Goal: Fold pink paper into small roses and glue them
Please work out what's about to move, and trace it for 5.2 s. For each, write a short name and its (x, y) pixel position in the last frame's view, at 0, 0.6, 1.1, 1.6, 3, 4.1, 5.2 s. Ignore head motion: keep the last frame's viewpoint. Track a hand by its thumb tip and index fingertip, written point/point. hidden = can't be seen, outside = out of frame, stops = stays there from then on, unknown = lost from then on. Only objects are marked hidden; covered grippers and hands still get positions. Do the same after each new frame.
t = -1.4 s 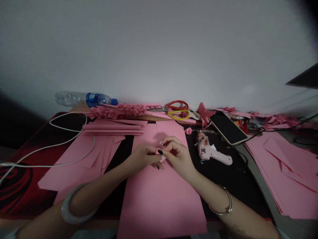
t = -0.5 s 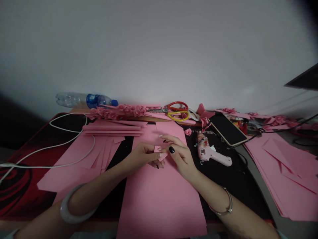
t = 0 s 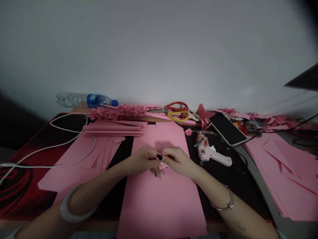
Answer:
small folded pink paper: (162, 163) (160, 151) (158, 144) (157, 143) (161, 148) (161, 147) (160, 151)
left hand: (166, 165)/(165, 171) (164, 153)/(163, 159) (159, 146)/(156, 154) (160, 145)/(158, 151) (158, 142)/(160, 154) (159, 149)/(160, 153) (160, 147)/(155, 150)
right hand: (160, 156)/(170, 162) (168, 145)/(165, 141) (165, 150)/(161, 134) (165, 149)/(160, 138) (164, 146)/(166, 148) (163, 147)/(165, 149) (161, 154)/(159, 152)

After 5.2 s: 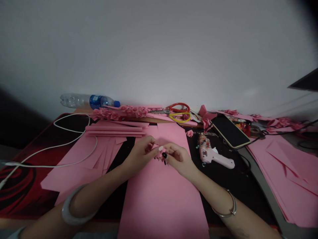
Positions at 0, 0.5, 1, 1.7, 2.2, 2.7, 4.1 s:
left hand: (161, 148)/(156, 151) (163, 150)/(159, 144) (163, 157)/(163, 145) (164, 159)/(166, 143) (164, 154)/(158, 155) (162, 148)/(157, 150) (164, 148)/(162, 152)
right hand: (163, 155)/(160, 154) (163, 150)/(166, 154) (164, 149)/(168, 154) (162, 151)/(169, 157) (165, 150)/(170, 157) (167, 149)/(169, 148) (168, 146)/(164, 147)

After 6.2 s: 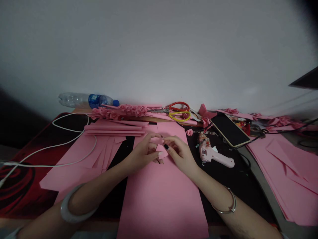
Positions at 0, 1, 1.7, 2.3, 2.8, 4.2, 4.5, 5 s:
small folded pink paper: (162, 151) (162, 153) (163, 156) (164, 155) (163, 153) (161, 151) (162, 154) (161, 158)
left hand: (163, 153)/(161, 139) (161, 153)/(162, 136) (161, 155)/(163, 137) (164, 155)/(164, 138) (162, 149)/(161, 136) (161, 150)/(160, 135) (163, 150)/(161, 136) (165, 164)/(166, 142)
right hand: (167, 146)/(163, 142) (164, 150)/(160, 148) (163, 151)/(163, 151) (164, 149)/(163, 152) (168, 146)/(160, 148) (164, 148)/(166, 147) (164, 149)/(171, 156) (163, 155)/(170, 162)

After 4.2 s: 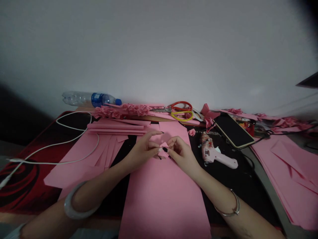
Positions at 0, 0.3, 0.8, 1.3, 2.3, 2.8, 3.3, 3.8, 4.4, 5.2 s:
small folded pink paper: (163, 151) (164, 153) (162, 158) (163, 156) (163, 153) (163, 153) (162, 149) (164, 152) (166, 164) (162, 152)
left hand: (164, 149)/(162, 134) (165, 150)/(163, 136) (167, 163)/(168, 142) (167, 162)/(169, 142) (167, 156)/(168, 160) (168, 157)/(168, 160) (166, 151)/(166, 156) (169, 154)/(168, 159) (171, 168)/(168, 174) (164, 153)/(159, 162)
right hand: (166, 148)/(169, 147) (166, 149)/(173, 156) (165, 155)/(172, 162) (166, 151)/(166, 159) (165, 151)/(166, 156) (166, 150)/(165, 155) (171, 149)/(161, 149) (172, 147)/(167, 147) (164, 157)/(171, 164) (170, 148)/(172, 155)

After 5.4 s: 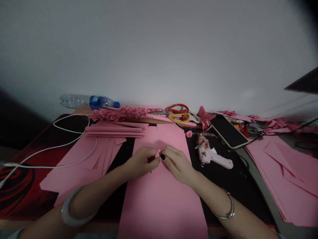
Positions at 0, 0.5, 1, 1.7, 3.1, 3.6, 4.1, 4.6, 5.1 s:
small folded pink paper: (158, 155) (159, 162) (162, 151) (160, 149) (162, 162) (163, 162) (161, 161) (160, 158) (161, 161)
left hand: (159, 159)/(151, 165) (163, 167)/(161, 168) (163, 152)/(167, 152) (161, 145)/(161, 154) (167, 164)/(165, 172) (166, 164)/(162, 173) (164, 164)/(160, 173) (164, 161)/(159, 169) (164, 165)/(162, 172)
right hand: (164, 157)/(164, 164) (164, 155)/(167, 162) (165, 149)/(167, 158) (169, 150)/(160, 146) (162, 155)/(170, 160) (162, 156)/(158, 154) (165, 158)/(161, 162) (166, 163)/(157, 156) (161, 159)/(168, 162)

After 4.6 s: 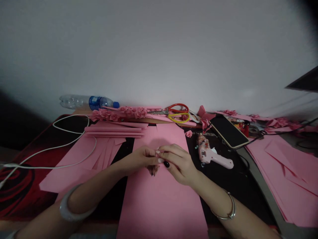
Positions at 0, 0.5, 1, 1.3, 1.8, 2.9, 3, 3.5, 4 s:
small folded pink paper: (160, 158) (161, 161) (163, 159) (161, 154) (161, 154) (163, 156) (163, 160) (162, 161) (160, 150)
left hand: (164, 161)/(159, 170) (164, 165)/(162, 172) (165, 160)/(165, 168) (164, 155)/(163, 163) (165, 155)/(164, 164) (165, 155)/(164, 165) (166, 159)/(165, 167) (163, 160)/(162, 163) (161, 150)/(163, 150)
right hand: (166, 163)/(157, 156) (161, 159)/(168, 162) (171, 143)/(167, 152) (162, 151)/(160, 150) (165, 151)/(162, 152) (164, 149)/(166, 156) (162, 152)/(165, 162) (163, 154)/(165, 163) (166, 150)/(166, 150)

